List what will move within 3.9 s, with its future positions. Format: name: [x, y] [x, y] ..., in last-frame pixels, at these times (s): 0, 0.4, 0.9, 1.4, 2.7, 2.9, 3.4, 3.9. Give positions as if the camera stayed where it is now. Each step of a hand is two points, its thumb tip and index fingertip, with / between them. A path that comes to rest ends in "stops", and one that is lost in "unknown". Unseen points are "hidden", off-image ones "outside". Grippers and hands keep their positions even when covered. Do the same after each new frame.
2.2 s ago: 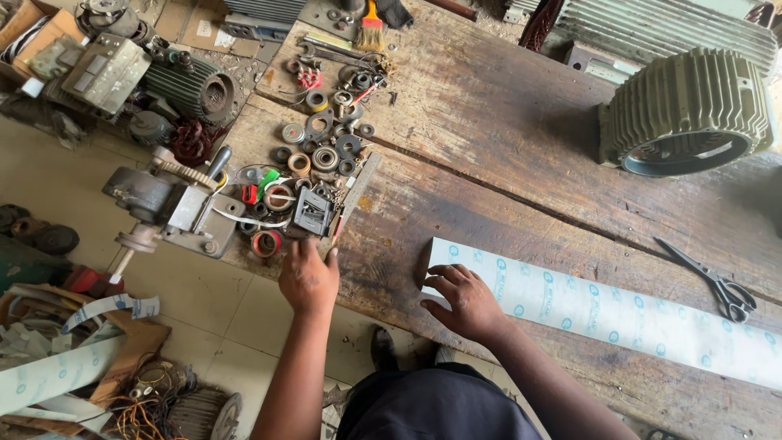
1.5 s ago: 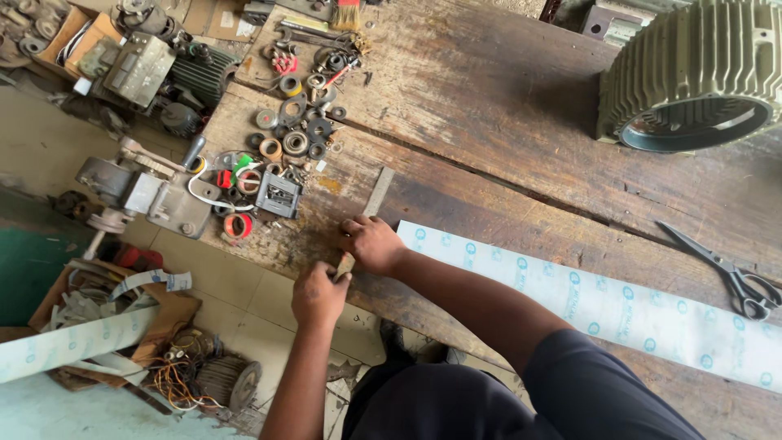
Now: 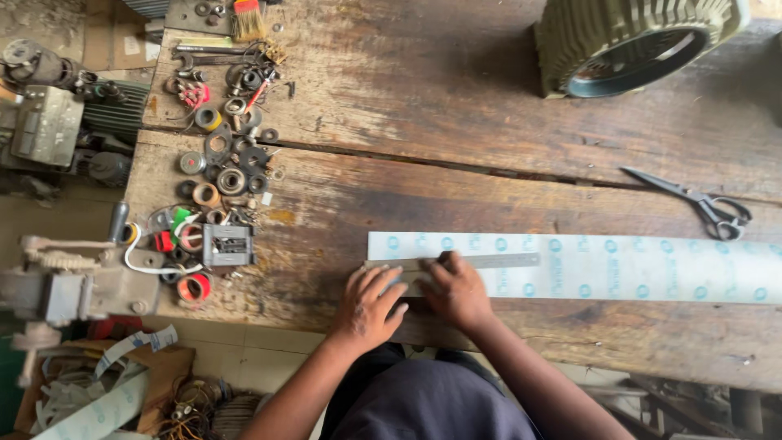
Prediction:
steel ruler: [455, 262] [483, 252] [486, 256] [488, 258] stops
left hand: [404, 306]/[400, 283] [414, 295]/[407, 253] [416, 303]/[408, 264] stops
right hand: [421, 286]/[421, 261] [453, 259]/[456, 247] [455, 265]/[456, 253] [456, 267]/[458, 255] [440, 253]/[440, 248] stops

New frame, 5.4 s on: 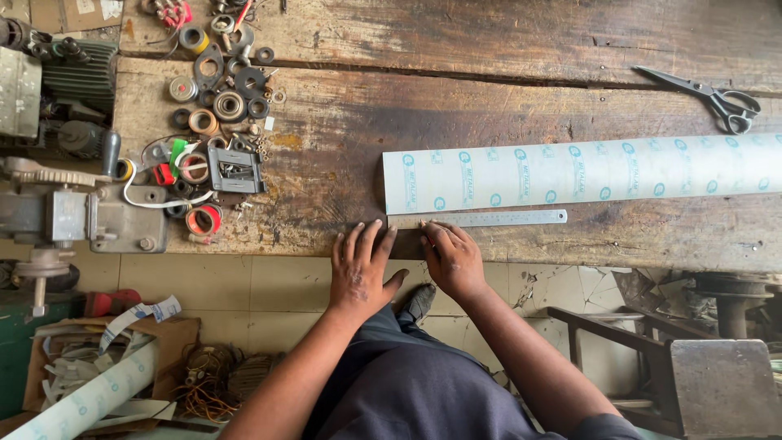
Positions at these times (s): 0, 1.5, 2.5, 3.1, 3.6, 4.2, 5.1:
steel ruler: [477, 219] [494, 245] [494, 244] [497, 244] [496, 245] [495, 242] [441, 249]
short red pencil: [426, 225] [440, 257] [441, 257] [444, 251] [442, 249] [441, 244] [447, 250]
left hand: [406, 274]/[392, 227] [412, 261]/[414, 229] [415, 260]/[417, 228] [415, 259]/[416, 228] [416, 261]/[418, 229] [412, 256]/[415, 225] [400, 211]/[393, 194]
right hand: [426, 240]/[426, 227] [439, 271]/[439, 259] [439, 271]/[441, 261] [441, 251]/[444, 248] [438, 251]/[439, 247] [437, 245]/[439, 242] [452, 272]/[446, 255]

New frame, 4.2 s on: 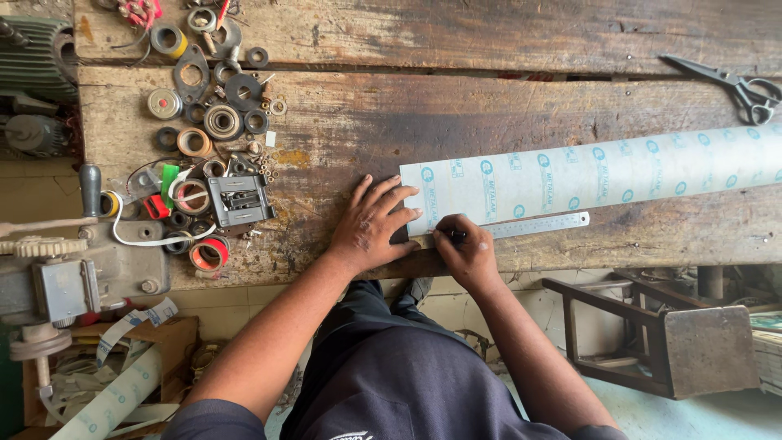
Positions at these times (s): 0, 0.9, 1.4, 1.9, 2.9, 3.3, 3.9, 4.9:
steel ruler: [500, 230] [460, 254] [429, 231] [409, 233] [409, 235] [408, 234] [407, 233] [318, 203]
short red pencil: [444, 233] [470, 260] [443, 204] [453, 175] [425, 163] [424, 164] [421, 167] [545, 185]
left hand: [414, 248]/[416, 215] [398, 200]/[390, 183] [398, 192]/[402, 158] [397, 221]/[399, 179] [406, 238]/[404, 184] [404, 238]/[400, 183] [403, 236]/[400, 182] [336, 177]/[324, 152]
right hand: [439, 235]/[440, 232] [454, 259]/[448, 243] [410, 213]/[413, 188] [444, 159]/[435, 159] [418, 161]/[418, 151] [415, 162]/[415, 152] [413, 163]/[412, 154] [491, 197]/[508, 168]

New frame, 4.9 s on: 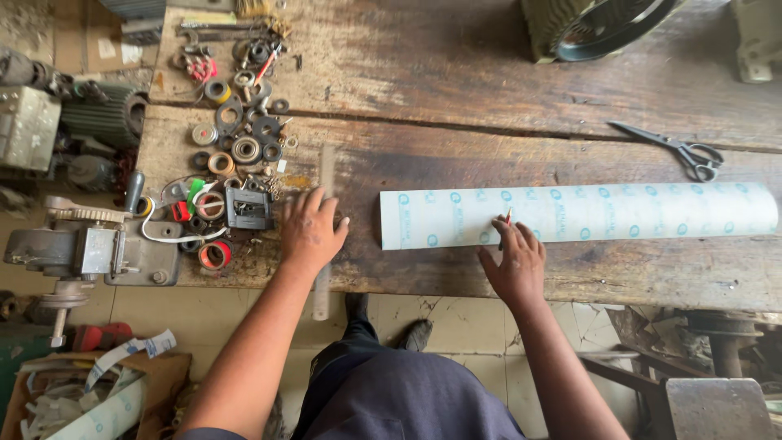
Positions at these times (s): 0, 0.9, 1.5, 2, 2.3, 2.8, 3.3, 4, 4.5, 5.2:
steel ruler: [324, 232] [299, 204] [307, 201] stops
long white insulation paper with blue print: [584, 213] [576, 217] [576, 217] [583, 229] [569, 229] [567, 236] [606, 224] [609, 222] [600, 227] [599, 233]
black-handled scissors: [677, 145] [677, 145] [677, 145] [677, 145] [677, 145] [653, 164] [554, 227] [444, 314] [440, 294] [437, 285]
short red pencil: [508, 219] [354, 211] [280, 201] [291, 206] stops
left hand: [344, 221]/[336, 200] [353, 235]/[326, 189] [341, 282]/[331, 270] [407, 265]/[401, 234] [384, 249]/[371, 217] [364, 255]/[358, 226] [375, 239]/[372, 231] [419, 240]/[425, 210] [427, 239]/[430, 204] [428, 239]/[430, 202]
right hand: [481, 247]/[496, 222] [378, 232]/[371, 225] [334, 225]/[324, 204] [552, 203]/[560, 198] [680, 182]/[698, 163] [623, 179]/[641, 168] [552, 251]/[538, 268] [445, 348]/[436, 343] [442, 322]/[439, 324] [436, 312]/[435, 317]

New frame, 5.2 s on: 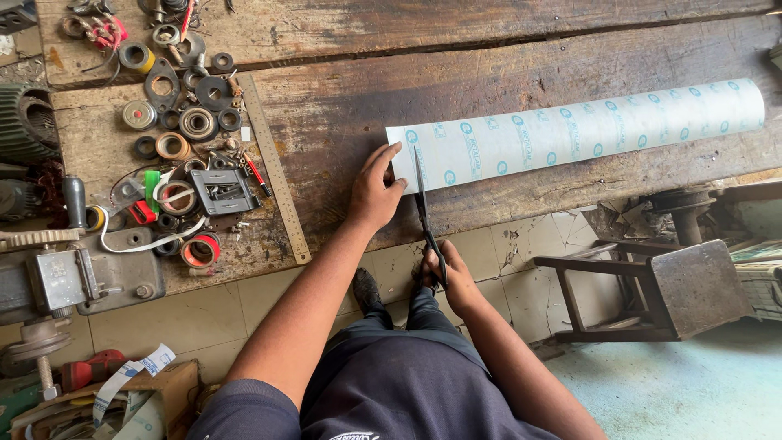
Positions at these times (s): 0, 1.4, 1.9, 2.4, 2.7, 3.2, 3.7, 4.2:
black-handled scissors: [426, 225] [422, 226] [423, 226] [418, 202] [417, 201] [415, 202] [419, 204] [427, 194]
right hand: [429, 253]/[428, 257] [421, 256]/[426, 258] [424, 251]/[427, 255] [423, 223]/[422, 236] [420, 227]/[422, 239] [415, 228]/[421, 238] [413, 233]/[422, 240] [413, 211]/[419, 224]

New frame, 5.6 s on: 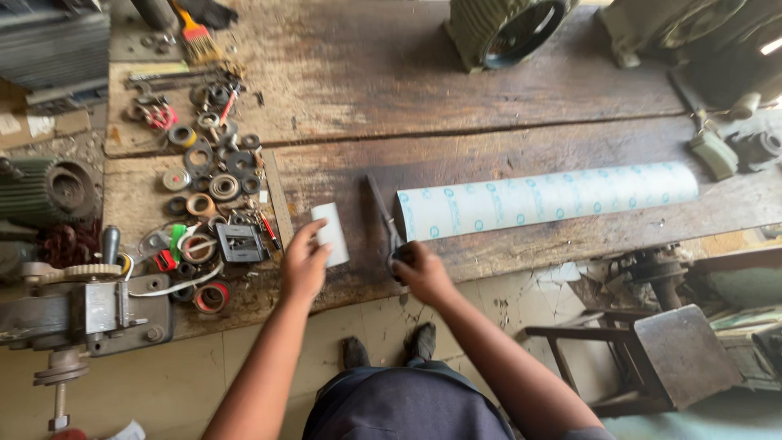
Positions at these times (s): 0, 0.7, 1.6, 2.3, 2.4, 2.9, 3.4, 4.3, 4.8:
long white insulation paper with blue print: [550, 198] [542, 200] [404, 226] [279, 189] [278, 181] [261, 175] stops
black-handled scissors: [390, 232] [315, 246] stops
small white piece of insulation paper: [330, 233] [378, 242] [214, 405] [289, 351] [279, 344] [288, 310] [432, 257] [489, 238] [509, 234]
left hand: [333, 244]/[327, 218] [377, 246]/[378, 232] [220, 426]/[196, 401] [290, 358]/[272, 344] [278, 351]/[261, 337] [289, 322]/[266, 311] [418, 265]/[424, 243] [481, 212]/[480, 200] [505, 204]/[506, 200]
right hand: [392, 262]/[398, 249] [481, 245]/[498, 225] [432, 194]/[416, 176] [304, 174]/[285, 161] [301, 198]/[286, 181] [310, 246]/[298, 234] [436, 232]/[422, 220] [493, 213]/[491, 206] [514, 207]/[513, 204]

